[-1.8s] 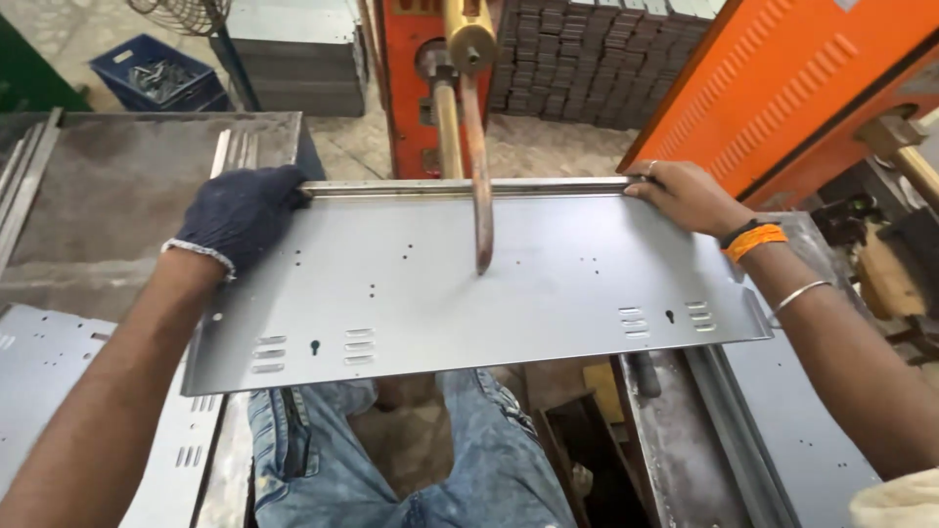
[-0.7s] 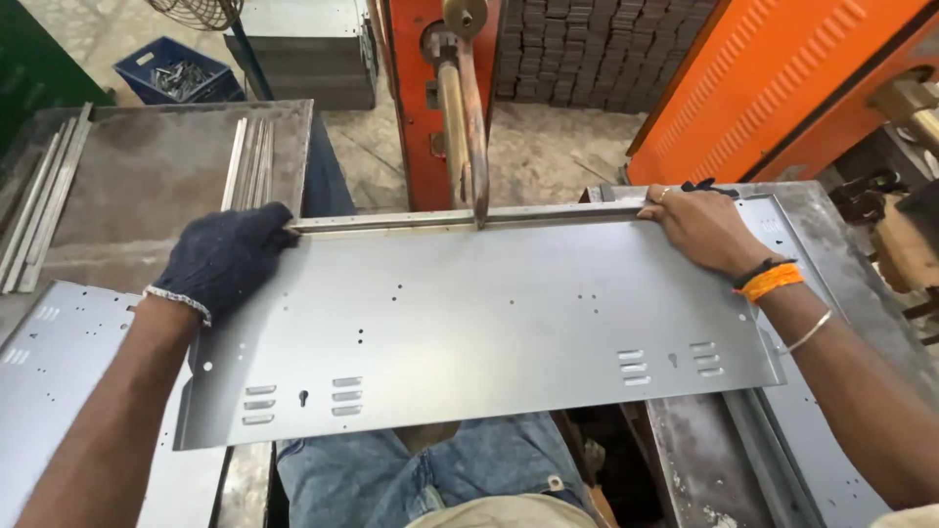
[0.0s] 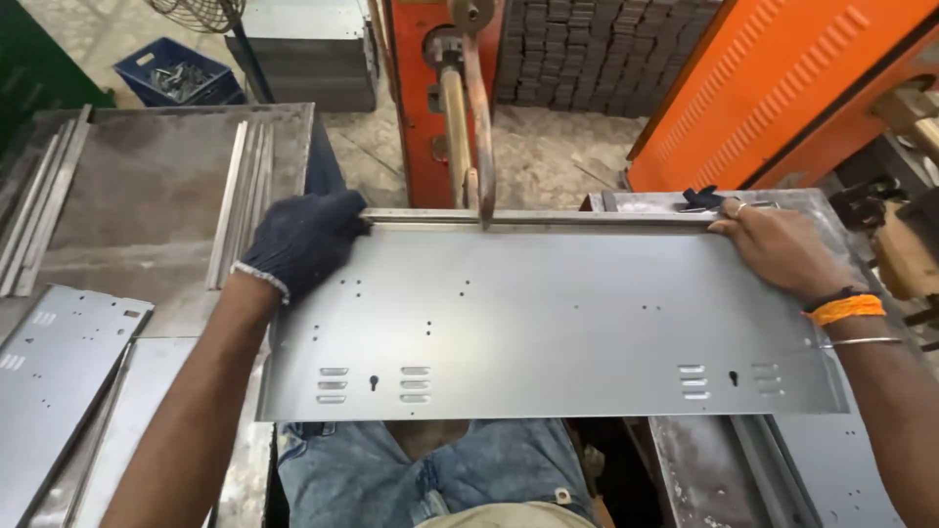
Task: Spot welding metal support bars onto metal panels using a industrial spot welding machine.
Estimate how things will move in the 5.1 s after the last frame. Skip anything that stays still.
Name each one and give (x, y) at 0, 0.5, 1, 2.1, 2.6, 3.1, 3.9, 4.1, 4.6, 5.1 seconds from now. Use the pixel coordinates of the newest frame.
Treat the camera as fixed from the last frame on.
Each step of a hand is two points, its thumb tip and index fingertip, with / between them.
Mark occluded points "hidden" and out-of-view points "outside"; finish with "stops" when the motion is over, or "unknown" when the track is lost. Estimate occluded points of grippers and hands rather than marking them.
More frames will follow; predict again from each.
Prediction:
grey vented metal panel: (550, 318) (594, 328) (605, 326) (647, 337) (670, 337) (665, 346) (540, 301) (483, 295) (459, 303) (468, 311)
square metal guide bar: (540, 216) (587, 229) (603, 230) (646, 235) (668, 241) (663, 249) (550, 204) (492, 199) (468, 204) (472, 210)
thin metal support strip: (540, 226) (588, 238) (603, 238) (646, 244) (668, 250) (664, 257) (550, 213) (492, 206) (468, 213) (471, 217)
left hand: (355, 229)/(356, 217) (412, 228)/(413, 217) (429, 211)/(421, 211) (450, 197)/(443, 203) (477, 196)/(471, 208) (472, 204)/(464, 215) (340, 175)/(343, 186) (315, 167)/(285, 155) (446, 215)/(436, 209) (443, 222)/(439, 220)
right hand: (720, 226)/(726, 217) (762, 246)/(774, 244) (779, 252)/(787, 245) (700, 245)/(707, 243) (725, 252)/(729, 245) (721, 261)/(723, 250) (595, 213)/(605, 213) (525, 204)/(536, 193) (507, 211)/(522, 186) (602, 209)/(621, 209)

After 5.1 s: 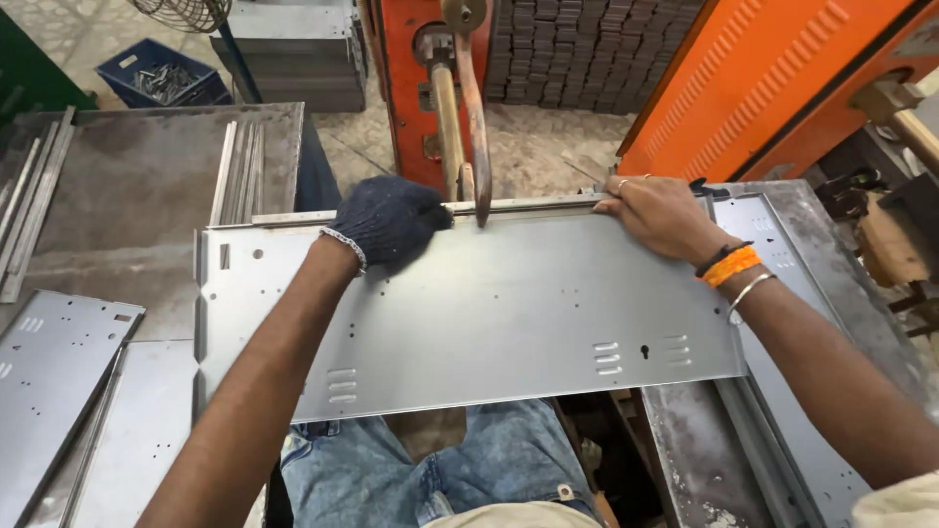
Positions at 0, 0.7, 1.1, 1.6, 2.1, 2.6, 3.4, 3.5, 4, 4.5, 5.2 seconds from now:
grey vented metal panel: (469, 308) (385, 332) (374, 334) (291, 365) (286, 385) (325, 471) (343, 504) (341, 508) (330, 517) (331, 510) outside
square metal guide bar: (469, 207) (394, 230) (387, 234) (299, 255) (298, 265) (331, 346) (362, 383) (360, 386) (348, 392) (415, 371) (554, 348)
thin metal support strip: (469, 214) (378, 230) (356, 225) (268, 259) (240, 291) (318, 417) (293, 475) (289, 476) (265, 488) (238, 490) outside
left hand: (442, 220)/(437, 218) (364, 249)/(351, 246) (356, 255)/(352, 254) (262, 279)/(250, 283) (258, 295)/(247, 297) (278, 378)/(270, 366) (358, 428)/(336, 392) (357, 430)/(336, 392) (352, 439)/(330, 405) (354, 434)/(325, 411) (309, 449)/(267, 448)
right hand: (599, 202)/(617, 201) (524, 217)/(545, 219) (526, 223)/(540, 220) (535, 208)/(517, 189) (534, 191)/(520, 179) (549, 276)/(542, 263) (446, 408)/(441, 350) (418, 418)/(409, 365) (391, 408)/(380, 371) (427, 380)/(430, 367) (563, 367)/(578, 356)

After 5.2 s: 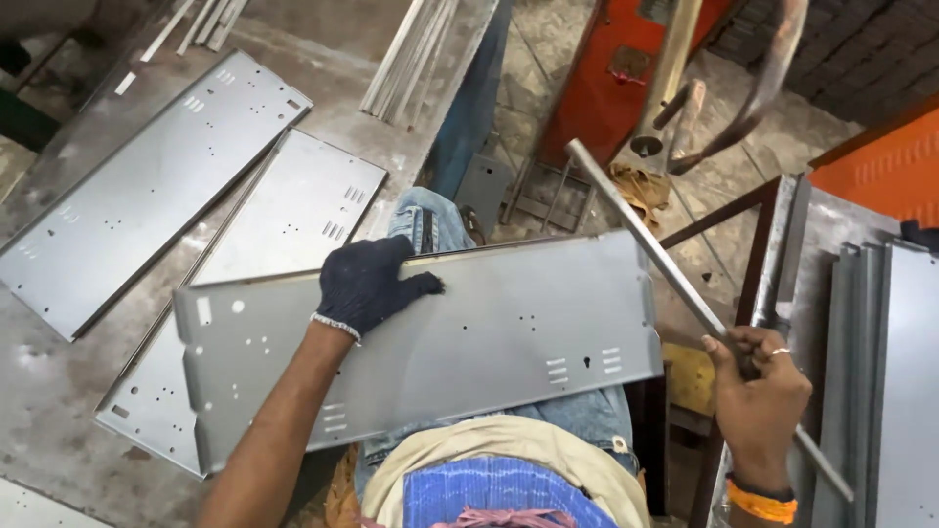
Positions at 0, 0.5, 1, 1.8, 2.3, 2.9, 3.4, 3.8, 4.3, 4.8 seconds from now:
grey vented metal panel: (418, 340) (258, 338) (322, 231) stops
grey vented metal panel: (913, 396) (913, 396) (913, 396) (913, 396) outside outside outside outside (809, 195) (791, 159)
square metal guide bar: (707, 318) (591, 285) (563, 299) (872, 491) (901, 475) (855, 471) (800, 468) outside outside (734, 164)
thin metal support strip: (418, 258) (169, 288) (263, 203) stops
left hand: (440, 285)/(405, 266) (200, 273)/(186, 295) (438, 245)/(449, 236) (705, 397)/(706, 404) (768, 403)/(763, 413) (893, 360)/(871, 328) (776, 376)/(814, 364) (683, 290)/(721, 268) (657, 290)/(685, 265) (667, 294)/(683, 268)
right hand: (708, 340)/(729, 338) (599, 300)/(613, 291) (576, 319)/(594, 308) (841, 439)/(875, 452) (876, 452)/(885, 458) outside outside outside outside (759, 174)/(771, 146)

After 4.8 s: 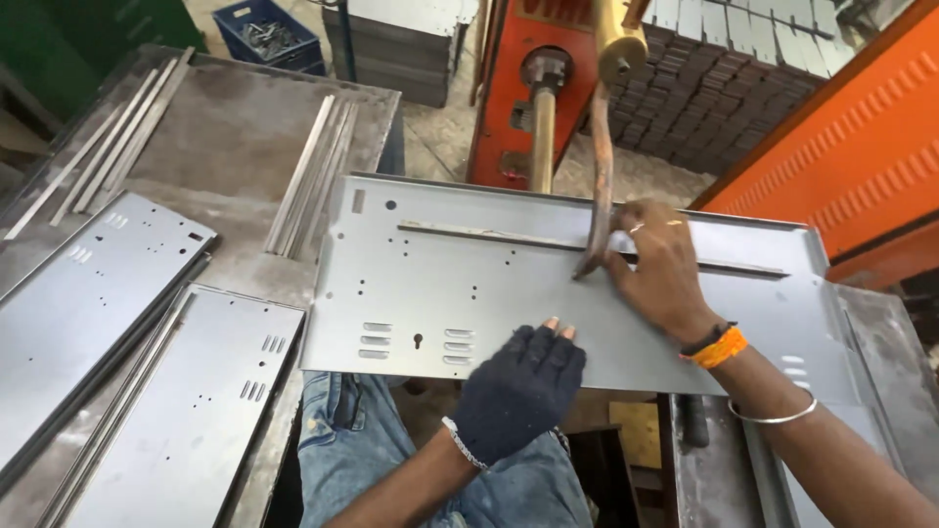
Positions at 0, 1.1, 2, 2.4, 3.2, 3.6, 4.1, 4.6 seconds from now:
grey vented metal panel: (572, 293) (529, 264) (558, 285) (577, 296) (593, 284) stops
square metal guide bar: (587, 248) (621, 221) (584, 196) (592, 197) stops
thin metal support strip: hidden (317, 173) (261, 133) (435, 239) (588, 206) stops
left hand: (562, 377)/(569, 350) (328, 251)/(321, 253) (160, 325)/(169, 292) (211, 251)/(229, 238) (419, 183)/(408, 165) (395, 170)/(401, 161) (399, 174)/(404, 165) (410, 170)/(416, 139)
right hand: (609, 253)/(610, 230) (649, 246)/(655, 249) (617, 203)/(610, 198) (603, 196)/(596, 194) (609, 213)/(603, 196) stops

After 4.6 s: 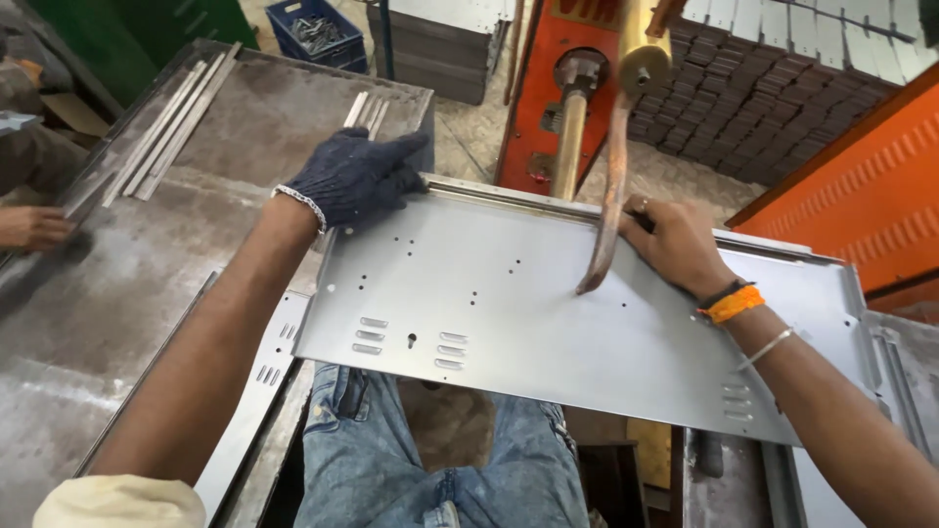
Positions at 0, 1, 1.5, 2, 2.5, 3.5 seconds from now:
grey vented metal panel: (590, 305) (566, 304) (554, 365) (591, 383) (653, 398) (668, 394)
square metal guide bar: (605, 211) (594, 206) (584, 259) (613, 273) (676, 292) (694, 297)
thin metal support strip: (605, 220) (587, 215) (578, 266) (608, 282) (673, 301) (692, 305)
left hand: (416, 176)/(424, 144) (414, 186)/(419, 176) (395, 235)/(405, 220) (423, 251)/(435, 231) (504, 256)/(505, 241) (512, 248)/(490, 247)
right hand: (619, 221)/(623, 211) (769, 253)/(776, 255) (777, 308)/(783, 311) (816, 328)/(822, 323) (877, 359)/(891, 358) (742, 307)/(745, 303)

